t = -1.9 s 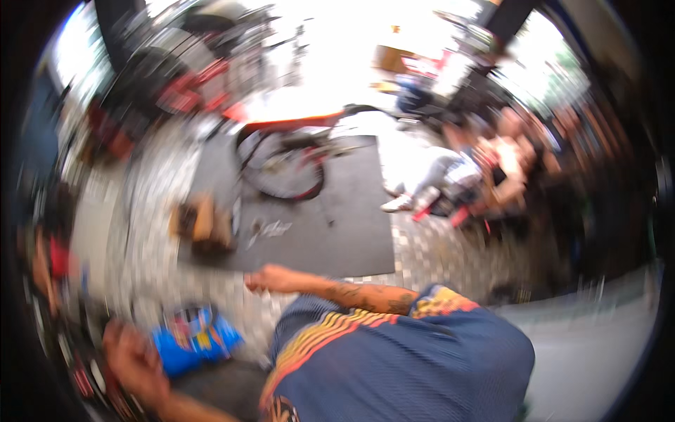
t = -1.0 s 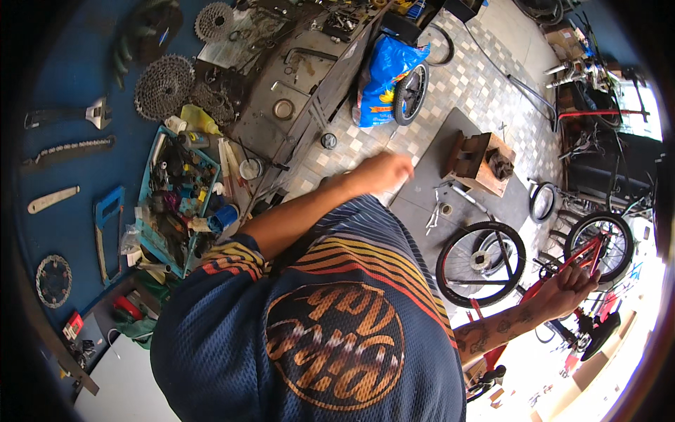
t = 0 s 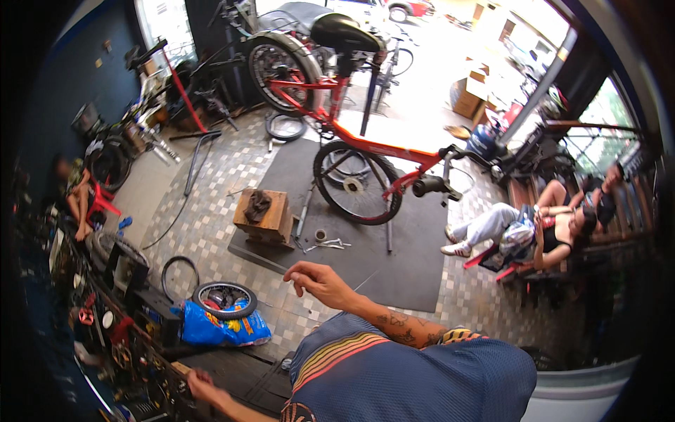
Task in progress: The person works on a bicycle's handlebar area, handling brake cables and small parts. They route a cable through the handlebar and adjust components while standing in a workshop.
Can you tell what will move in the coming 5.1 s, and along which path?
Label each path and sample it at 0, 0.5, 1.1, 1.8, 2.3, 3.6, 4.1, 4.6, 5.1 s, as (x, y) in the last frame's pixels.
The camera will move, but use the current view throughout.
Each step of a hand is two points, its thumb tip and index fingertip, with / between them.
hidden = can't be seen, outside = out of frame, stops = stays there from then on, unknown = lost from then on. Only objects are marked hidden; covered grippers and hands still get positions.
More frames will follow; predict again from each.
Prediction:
thin steel brake cable: (353, 289) (331, 269) (324, 253) (312, 224) (321, 229) (308, 262) (254, 332) (335, 286) (351, 233)
left hand: (189, 370)/(194, 367) (315, 246)/(317, 245) (325, 255)/(322, 247) (277, 220)/(290, 206) (302, 225)/(299, 223) (269, 260)/(268, 247) (86, 250)/(80, 240) (201, 272)/(205, 277) (160, 271)/(154, 265)
right hand: (294, 277)/(286, 280) (328, 270)/(323, 277) (327, 246)/(320, 241) (337, 237)/(330, 229) (329, 237)/(329, 221) (324, 270)/(324, 263) (360, 300)/(359, 296) (366, 293)/(368, 287) (404, 237)/(406, 234)

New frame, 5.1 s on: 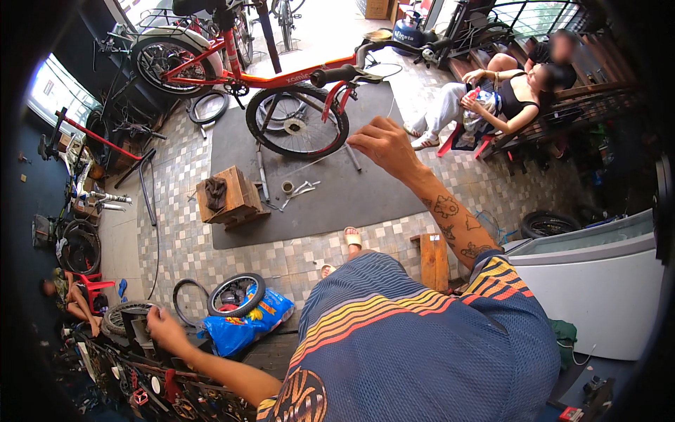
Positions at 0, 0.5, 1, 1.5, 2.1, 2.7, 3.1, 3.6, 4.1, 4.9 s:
thin steel brake cable: (301, 169) (359, 142) (354, 125) (357, 112) (361, 107) (368, 115) (366, 107) (364, 99) (355, 119) (323, 172)
left hand: (159, 310)/(153, 308) (346, 153)/(350, 153) (317, 163)/(325, 164) (296, 173)/(305, 173) (292, 174)/(300, 176) (303, 183)/(310, 185) (300, 176)/(307, 178) (299, 174)/(307, 177) (311, 184)/(318, 189) (265, 267)/(271, 267)
right hand: (356, 147)/(356, 143) (368, 133)/(365, 126) (402, 79)/(403, 74) (407, 72)/(416, 77) (408, 66)/(421, 71) (407, 65)/(407, 65) (408, 65)/(402, 67) (402, 61)/(407, 66) (401, 61)/(403, 63) (403, 62)/(413, 52)

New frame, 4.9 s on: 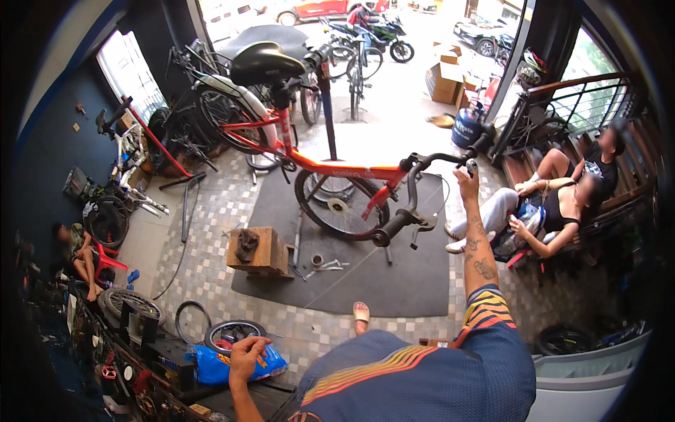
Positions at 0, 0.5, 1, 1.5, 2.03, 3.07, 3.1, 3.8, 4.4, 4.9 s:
thin steel brake cable: (343, 276) (347, 299) (351, 319) (355, 336) (333, 376) hidden hidden (344, 303) (340, 302) (337, 301)
left hand: (264, 342)/(269, 342) (282, 339)/(284, 338) (350, 343)/(350, 344) (383, 348)/(378, 345) (308, 407)/(305, 404) (282, 328)/(284, 324) (282, 322)/(285, 318) (313, 280)/(323, 281) (295, 267)/(306, 262) (256, 259)/(264, 262)
right hand: (453, 170)/(466, 160) (450, 104)/(457, 82) (450, 197)/(448, 195) (433, 301)/(428, 296) (391, 321)/(387, 319) (418, 231)/(435, 227) (415, 229)/(435, 222) (377, 283)/(365, 287) (403, 283)/(421, 270) (399, 326)/(391, 321)

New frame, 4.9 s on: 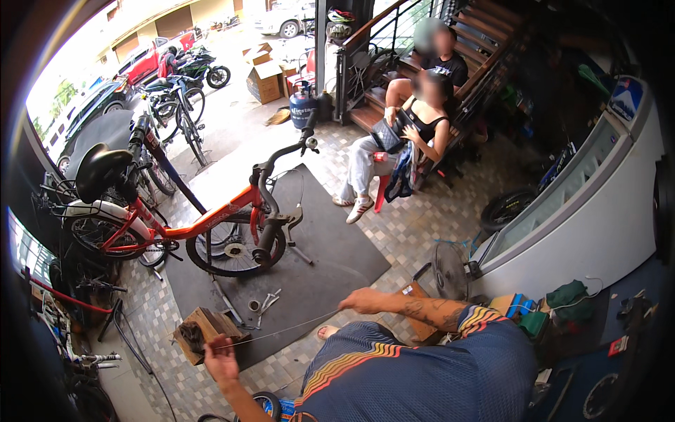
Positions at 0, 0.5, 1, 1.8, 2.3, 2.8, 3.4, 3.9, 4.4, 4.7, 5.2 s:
thin steel brake cable: (287, 328) (284, 330) (286, 327) (352, 313) (360, 314) (385, 318) (378, 308) (375, 290) (391, 292) (394, 297) (387, 309)
dark workbench drawer: (421, 379) (421, 379) (421, 379) (421, 379) (430, 375) (433, 366) (436, 361) stops
left hand: (204, 344)/(210, 341) (165, 350)/(171, 342) (294, 336)/(307, 338) (319, 322)/(314, 327) (347, 318)/(340, 321) (381, 320)/(374, 324) (363, 311)/(357, 318) (355, 302)/(353, 307) (373, 301)/(372, 306) (379, 305)/(378, 309) (379, 314)/(377, 317)
right hand: (351, 308)/(341, 309) (395, 308)/(392, 308) (276, 300)/(269, 309) (391, 329)/(389, 330) (422, 384)/(424, 395) (403, 370)/(395, 376) (424, 373)/(408, 396) (428, 368)/(417, 386) (424, 370)/(416, 384) (428, 356)/(423, 367) (440, 342)/(429, 351)

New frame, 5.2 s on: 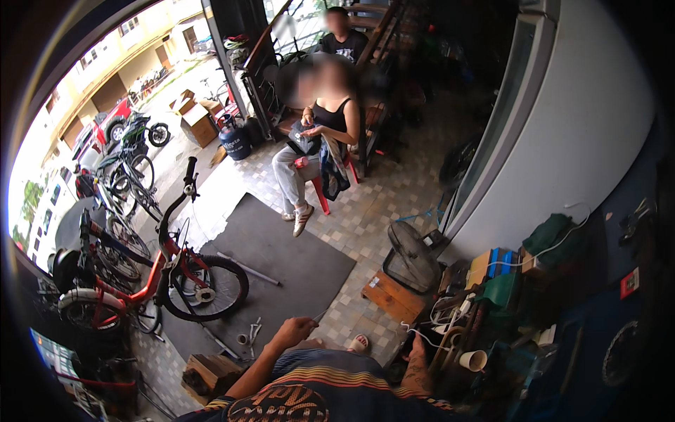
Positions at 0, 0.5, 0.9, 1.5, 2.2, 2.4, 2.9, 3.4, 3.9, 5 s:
thin steel brake cable: (322, 316) (300, 333) (300, 369) (260, 367) (276, 321) (280, 318) (276, 317) (284, 320) (283, 316) (288, 311)
left hand: (313, 324)/(316, 325) (298, 336)/(305, 335) (293, 371)/(301, 372) (256, 373)/(265, 373) (268, 356)/(277, 356) (273, 351)/(281, 350) (274, 349)/(283, 348) (278, 352)/(287, 352) (278, 351)/(288, 350) (279, 344)/(288, 345)
right hand: (418, 328)/(413, 337) (425, 335)/(419, 346) (337, 340)/(331, 338) (439, 333)/(433, 337) (427, 322)/(419, 336) (426, 323)/(422, 331) (415, 347)/(423, 332) (423, 329)/(418, 334) (425, 329)/(417, 335) (414, 346)/(422, 348)

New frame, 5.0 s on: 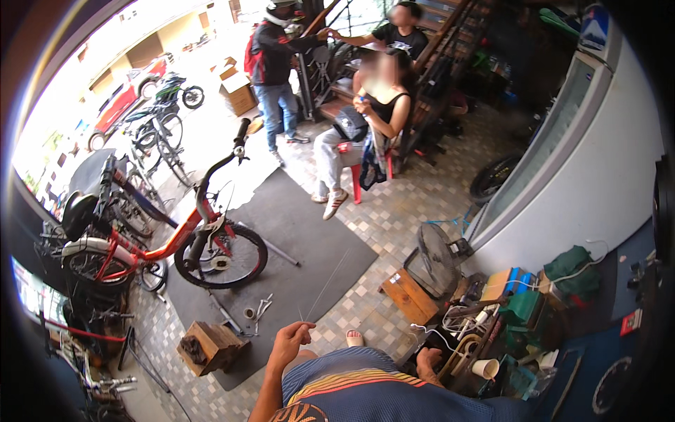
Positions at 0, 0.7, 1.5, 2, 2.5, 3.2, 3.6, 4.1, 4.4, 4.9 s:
thin steel brake cable: (322, 293) (261, 314) hidden hidden (182, 326) (218, 253) (202, 258) (208, 334) (216, 344) (226, 364)
coiled cable with black, red and blue card label: hidden (199, 121) (199, 121) (199, 121) (199, 121) (199, 121) (171, 214) (163, 334) (209, 348) (247, 395)
left hand: (306, 326)/(314, 328) (246, 327)/(254, 327) (227, 329)/(234, 326) (207, 326)/(214, 321) (194, 333)/(204, 325) (158, 211)/(173, 211) (160, 230)/(169, 227) (182, 340)/(174, 336) (217, 352)/(211, 349) (263, 392)/(259, 394)
right hand: (426, 348)/(432, 351) (322, 311)/(325, 312) (159, 93)/(163, 108) (135, 153)/(135, 143) (164, 314)/(155, 304) (211, 276)/(204, 283) (210, 262)/(204, 269) (200, 315)/(203, 326) (208, 344)/(210, 342) (224, 358)/(227, 362)

